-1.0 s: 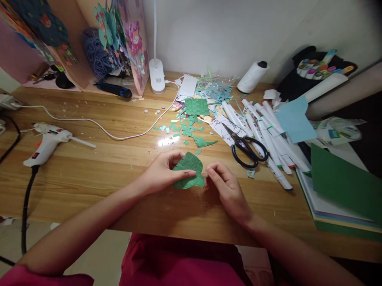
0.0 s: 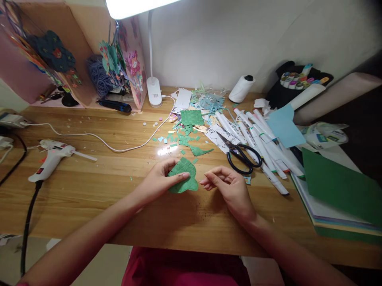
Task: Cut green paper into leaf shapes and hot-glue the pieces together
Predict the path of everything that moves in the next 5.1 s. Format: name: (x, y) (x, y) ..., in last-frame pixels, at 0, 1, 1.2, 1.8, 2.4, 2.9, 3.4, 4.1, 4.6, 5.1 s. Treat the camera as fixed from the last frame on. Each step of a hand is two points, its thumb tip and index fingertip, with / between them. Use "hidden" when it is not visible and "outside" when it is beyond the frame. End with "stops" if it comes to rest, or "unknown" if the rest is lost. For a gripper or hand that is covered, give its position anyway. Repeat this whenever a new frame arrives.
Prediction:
green paper leaf cutout: (183, 176) (182, 173) (182, 173) (182, 173) (179, 172) (173, 164) (187, 182) (185, 169) (180, 163) (180, 162)
black scissors: (238, 153) (238, 153) (238, 153) (238, 153) (238, 153) (241, 150) (213, 178) (222, 172) (223, 175) (224, 177)
left hand: (191, 174)/(188, 172) (190, 173)/(186, 172) (190, 173)/(186, 171) (192, 174)/(186, 172) (188, 169)/(186, 169) (185, 166)/(182, 160) (198, 192)/(187, 186) (192, 174)/(190, 171) (187, 167)/(184, 162) (187, 167)/(183, 160)
right hand: (206, 173)/(206, 178) (207, 170)/(202, 173) (206, 172)/(205, 169) (201, 176)/(204, 180) (234, 156)/(240, 149) (235, 154)/(241, 151) (195, 181)/(202, 181) (204, 174)/(207, 174) (202, 182)/(210, 175) (207, 177)/(205, 183)

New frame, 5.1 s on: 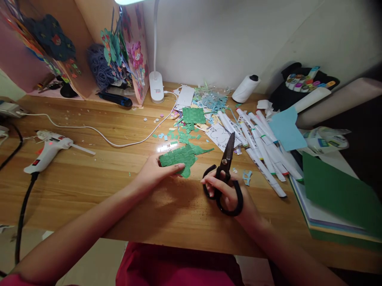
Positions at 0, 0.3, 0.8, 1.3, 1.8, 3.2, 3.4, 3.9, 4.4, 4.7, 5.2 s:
black scissors: (224, 177) (221, 177) (224, 178) (216, 190) (205, 199) (203, 198) (204, 199) (203, 202) (202, 202) (201, 203) (202, 210)
left hand: (187, 165)/(183, 159) (187, 166)/(184, 160) (190, 169)/(187, 162) (183, 160)/(181, 157) (187, 168)/(185, 162) (183, 168)/(181, 162) (181, 166)/(179, 162) (180, 162)/(180, 159) (181, 166)/(181, 165) (179, 166)/(180, 165) (177, 166)/(178, 165)
right hand: (206, 177)/(204, 183) (206, 175)/(198, 178) (209, 175)/(205, 186) (232, 181)/(195, 199) (215, 192)/(196, 221) (207, 204)/(206, 221) (206, 206)/(205, 222) (220, 205)/(201, 224) (215, 211)/(202, 224) (207, 215)/(204, 223) (208, 220)/(206, 229)

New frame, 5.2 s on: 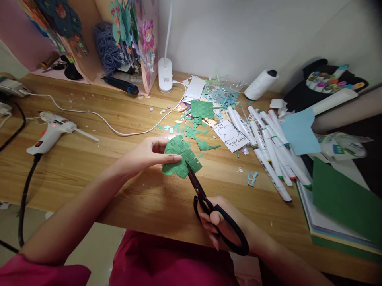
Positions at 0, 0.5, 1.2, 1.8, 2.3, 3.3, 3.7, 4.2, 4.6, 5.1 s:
green paper leaf cutout: (180, 156) (179, 156) (189, 161) (190, 166) (189, 167) (185, 168) (181, 163) (180, 168) (178, 167) (183, 159)
black scissors: (207, 206) (207, 206) (207, 198) (209, 196) (208, 197) (207, 200) (208, 200) (205, 200) (205, 199) (207, 196)
left hand: (184, 159)/(184, 158) (183, 159)/(184, 158) (193, 162)/(193, 159) (195, 166)/(196, 164) (195, 166)/(197, 163) (189, 170)/(190, 169) (189, 163)/(189, 163) (188, 170)/(186, 170) (188, 168)/(187, 169) (193, 164)/(191, 166)
right hand: (212, 217)/(207, 224) (208, 215)/(209, 223) (229, 206)/(205, 219) (223, 200)/(205, 217) (213, 204)/(205, 216) (214, 209)/(207, 221) (216, 206)/(208, 219) (217, 208)/(206, 223) (211, 209)/(206, 221) (209, 202)/(203, 216)

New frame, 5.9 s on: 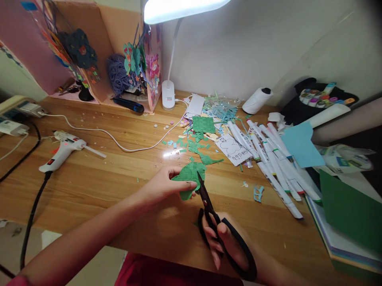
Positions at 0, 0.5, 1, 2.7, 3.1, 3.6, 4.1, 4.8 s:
green paper leaf cutout: (190, 179) (191, 176) (191, 179) (197, 184) (195, 183) (195, 186) (192, 187) (178, 176)
black scissors: (213, 216) (212, 218) (213, 217) (214, 213) (214, 213) (213, 213) (213, 209) (238, 171)
left hand: (201, 185)/(196, 187) (198, 184)/(191, 188) (197, 188)/(192, 190) (205, 187)/(203, 194) (203, 185)/(201, 193) (202, 188)/(198, 197) (200, 188)/(194, 197) (185, 182)/(180, 169)
right hand: (217, 225)/(210, 239) (227, 227)/(211, 244) (221, 227)/(213, 243) (228, 223)/(210, 238) (221, 222)/(212, 238) (220, 218)/(210, 237) (214, 210)/(211, 234) (230, 176)/(238, 179)

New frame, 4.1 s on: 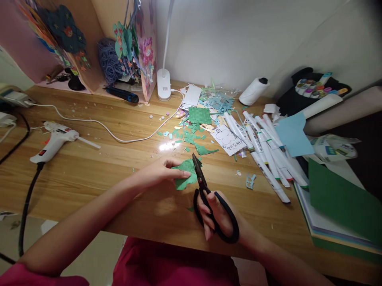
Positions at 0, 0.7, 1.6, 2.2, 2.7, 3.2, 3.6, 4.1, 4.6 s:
green paper leaf cutout: (186, 174) (173, 165) (171, 170) (171, 170) (173, 166) (170, 167) (170, 169) stops
black scissors: (207, 195) (232, 161) (236, 162) stops
white hot glue gun: (56, 141) (56, 141) (136, 167) (200, 189) (227, 175) (226, 178) (213, 186) (208, 190) (205, 188)
left hand: (194, 175)/(188, 184) (180, 171)/(175, 159) unknown
right hand: (207, 195)/(204, 217) (224, 166)/(232, 168) (221, 164)/(219, 168) (194, 212)/(181, 200) (214, 187)/(206, 190) (211, 194)/(205, 196) (205, 199)/(198, 197) (203, 203)/(198, 208) (202, 199)/(197, 206)

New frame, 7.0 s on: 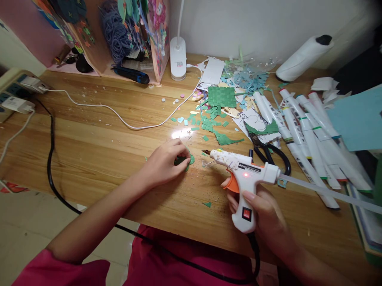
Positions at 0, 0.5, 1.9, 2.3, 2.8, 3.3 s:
white hot glue gun: (246, 176) (250, 177) (252, 173) stops
left hand: (188, 160)/(189, 162) (194, 160)/(189, 162) (189, 161)/(179, 153) (188, 164)/(183, 153) (186, 160)/(185, 152) (185, 150)/(188, 143)

